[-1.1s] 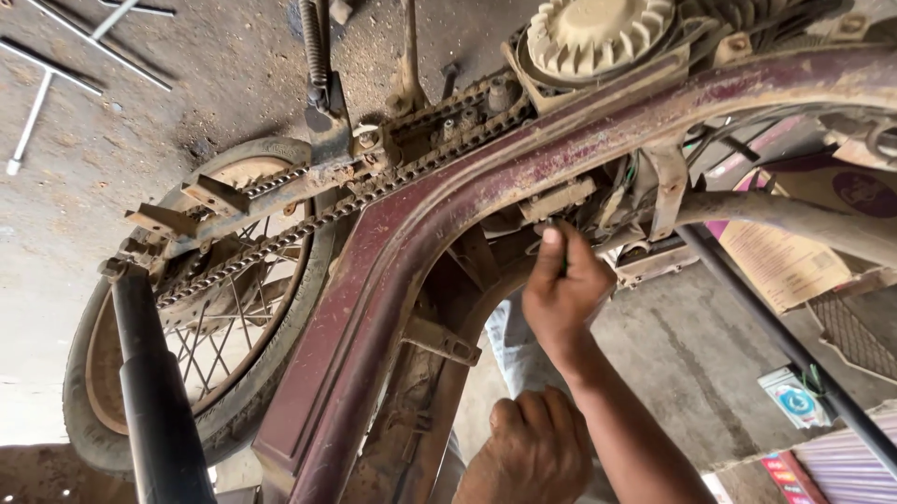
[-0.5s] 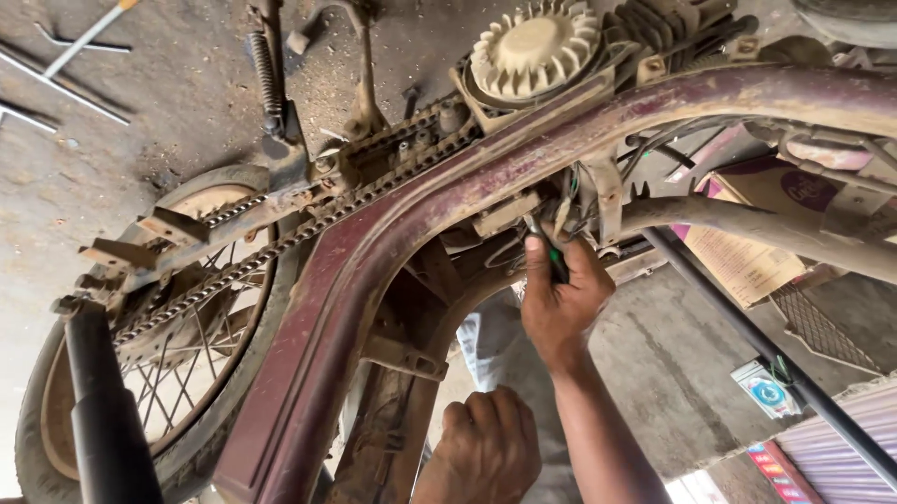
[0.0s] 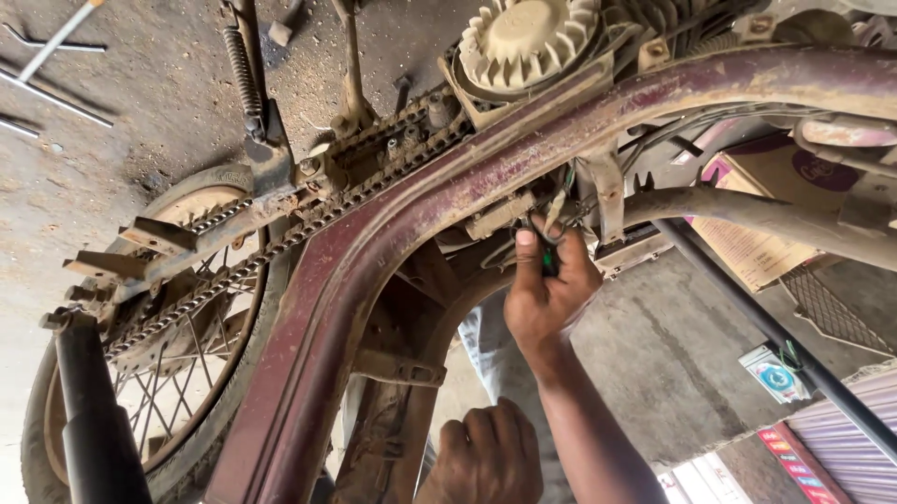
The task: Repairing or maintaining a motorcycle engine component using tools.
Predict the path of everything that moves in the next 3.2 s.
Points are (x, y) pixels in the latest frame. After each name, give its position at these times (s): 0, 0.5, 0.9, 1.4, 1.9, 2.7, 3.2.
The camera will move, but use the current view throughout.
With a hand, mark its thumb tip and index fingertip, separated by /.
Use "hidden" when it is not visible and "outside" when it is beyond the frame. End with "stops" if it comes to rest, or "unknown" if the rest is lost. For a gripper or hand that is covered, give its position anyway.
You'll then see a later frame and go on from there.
left hand: (504, 426)/(494, 400) (505, 424)/(493, 395) (493, 411)/(489, 389) (501, 417)/(496, 394) (498, 416)/(496, 398) (507, 417)/(497, 390) (517, 420)/(500, 387)
right hand: (525, 230)/(532, 221) (519, 224)/(528, 225) (532, 229)/(527, 239) (530, 227)/(531, 223) (537, 232)/(530, 232) (536, 229)/(537, 244) (516, 237)/(535, 240)

